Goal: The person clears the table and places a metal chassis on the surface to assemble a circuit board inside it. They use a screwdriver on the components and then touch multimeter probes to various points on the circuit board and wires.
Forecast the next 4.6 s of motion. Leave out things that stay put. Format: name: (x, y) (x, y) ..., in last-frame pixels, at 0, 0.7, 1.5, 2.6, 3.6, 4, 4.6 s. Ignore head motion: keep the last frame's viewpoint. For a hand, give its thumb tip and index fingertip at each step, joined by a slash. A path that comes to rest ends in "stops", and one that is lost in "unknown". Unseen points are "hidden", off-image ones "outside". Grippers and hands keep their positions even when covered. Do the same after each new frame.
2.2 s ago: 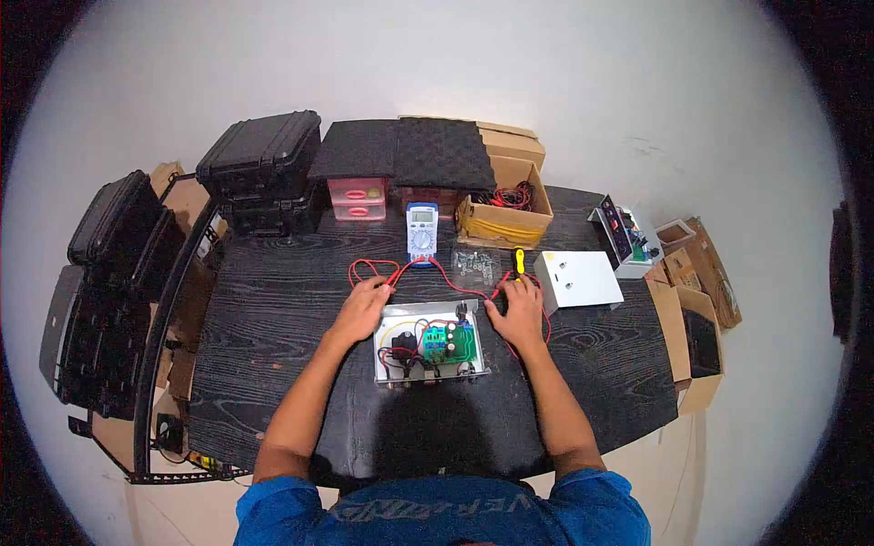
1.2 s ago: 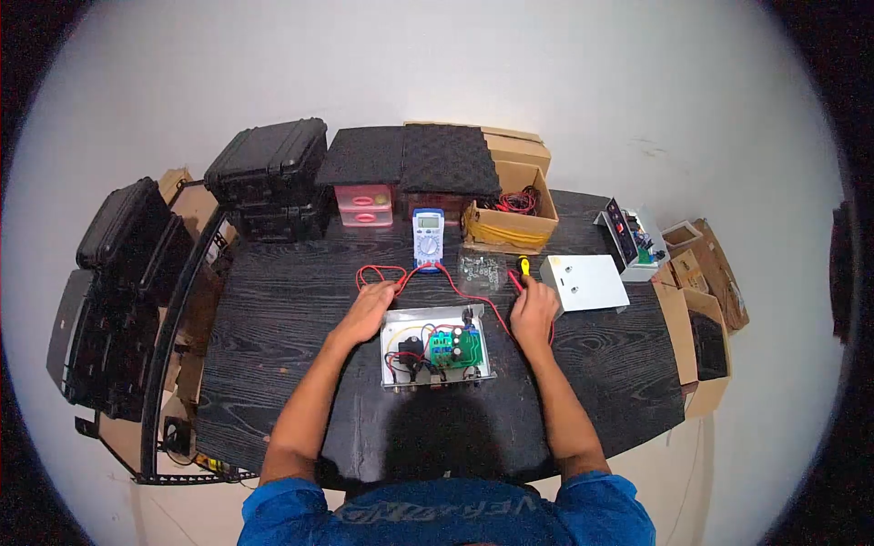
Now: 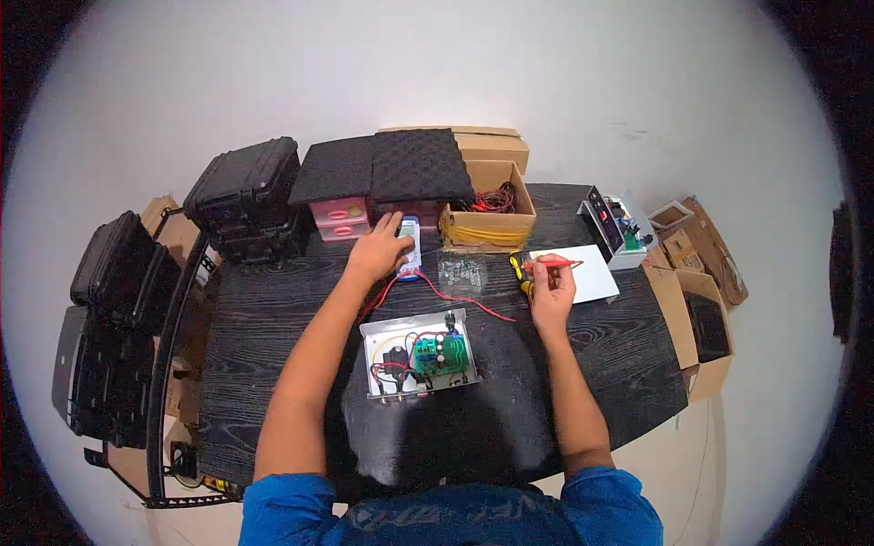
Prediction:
red multimeter probe: (378, 298) (374, 297) (368, 296) (371, 298) (355, 273) (394, 319) (396, 323)
red multimeter probe: (554, 265) (565, 276) (536, 334) (535, 322) (503, 308) (485, 325) (492, 317)
left hand: (403, 261)/(408, 245) (390, 287)/(380, 274) (381, 298)/(376, 291) (382, 299)/(378, 292) (349, 267)/(344, 266) (391, 314)/(385, 312) (393, 318)/(389, 316)
right hand: (536, 263)/(538, 259) (554, 277)/(556, 277) (532, 341)/(540, 337) (538, 297)/(528, 316) (507, 303)/(501, 305) (486, 318)/(481, 323) (498, 311)/(489, 313)

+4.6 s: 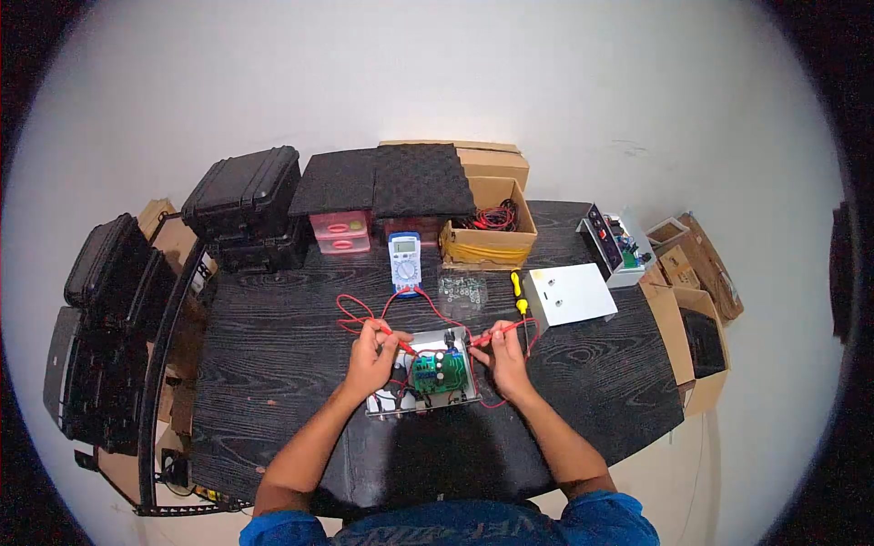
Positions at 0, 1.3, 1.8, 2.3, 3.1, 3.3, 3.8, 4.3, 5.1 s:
red multimeter probe: (492, 336) (483, 346) stops
left hand: (393, 335)/(388, 333) (402, 341)/(397, 336) (414, 349)/(410, 340) (417, 351)/(413, 342) stops
right hand: (498, 329)/(489, 332) (476, 345)/(476, 342) (473, 347)/(474, 346) stops

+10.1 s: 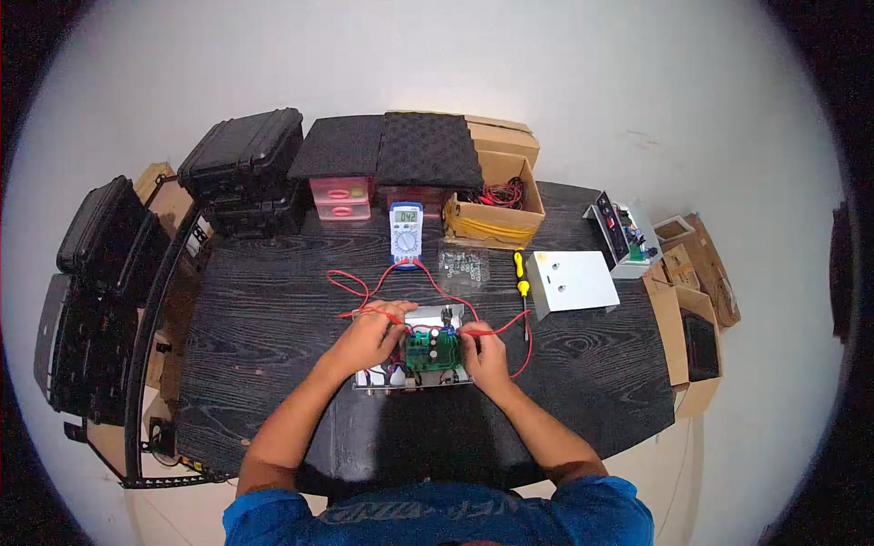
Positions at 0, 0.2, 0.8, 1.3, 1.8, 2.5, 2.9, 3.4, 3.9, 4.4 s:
red multimeter probe: (395, 319) (394, 319) (393, 320) (393, 321) (393, 320) (342, 284) (381, 316) (387, 270) (408, 247) (414, 249)
red multimeter probe: (478, 333) (478, 333) (477, 334) (478, 330) (477, 331) (506, 301) (500, 305) (497, 302) stops
left hand: (400, 328)/(401, 323) (401, 329)/(402, 324) (402, 330)/(401, 326) (402, 330)/(403, 323) (402, 327)/(400, 321) (351, 288)/(358, 287) (384, 326)/(377, 323) (389, 263)/(374, 262) (402, 251)/(393, 233) (402, 248)/(398, 230)
right hand: (464, 334)/(463, 331) (463, 334)/(464, 330) (463, 334)/(464, 330) (464, 333)/(465, 328) (464, 332)/(463, 327) (496, 312)/(497, 305) (492, 312)/(493, 308) (488, 314)/(488, 310) stops

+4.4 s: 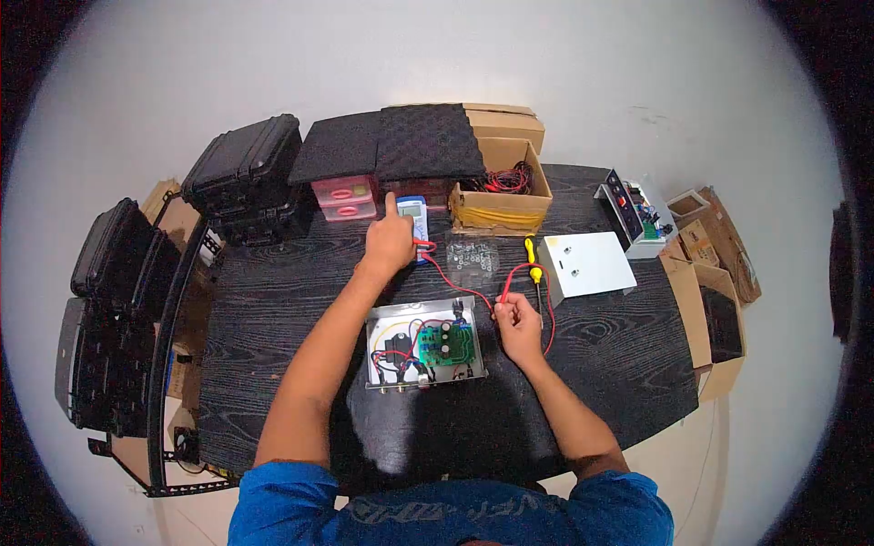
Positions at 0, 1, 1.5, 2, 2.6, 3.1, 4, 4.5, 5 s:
red multimeter probe: (421, 243) (345, 286) (387, 305) (391, 318) stops
red multimeter probe: (504, 295) (504, 293) (511, 292) (457, 285) (438, 303) stops
left hand: (408, 243)/(403, 225) (365, 267)/(375, 290) (402, 309)/(402, 309) (406, 334)/(406, 325) (410, 341)/(408, 334) stops
right hand: (496, 305)/(498, 303) (495, 306)/(497, 303) (501, 302)/(502, 300) (452, 291)/(451, 285) (433, 322)/(432, 315) stops

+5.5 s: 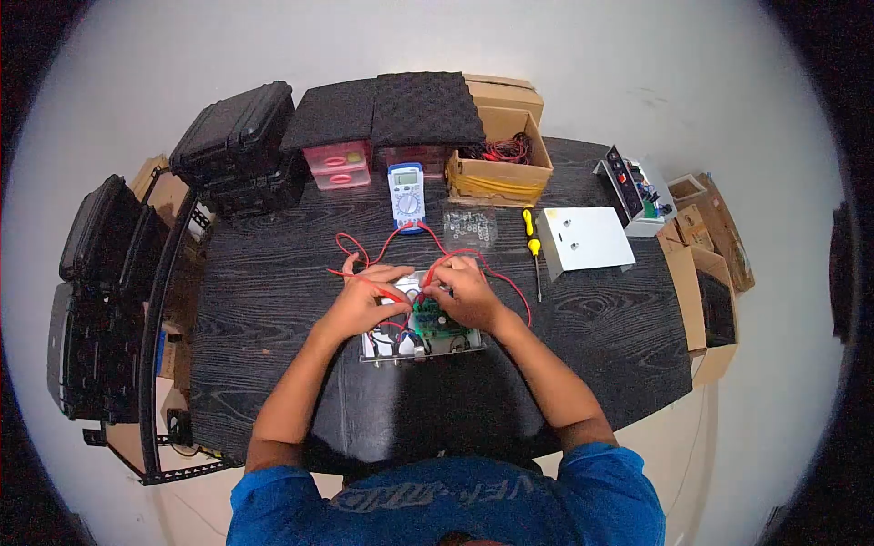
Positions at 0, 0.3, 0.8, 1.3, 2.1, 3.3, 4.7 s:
red multimeter probe: (392, 293) (393, 297) (397, 302) stops
left hand: (406, 312)/(407, 305) (409, 315)/(409, 308) (412, 318)/(411, 311) (413, 318)/(413, 311) (414, 317)/(413, 310) (419, 319)/(419, 312) (410, 329)/(410, 323)

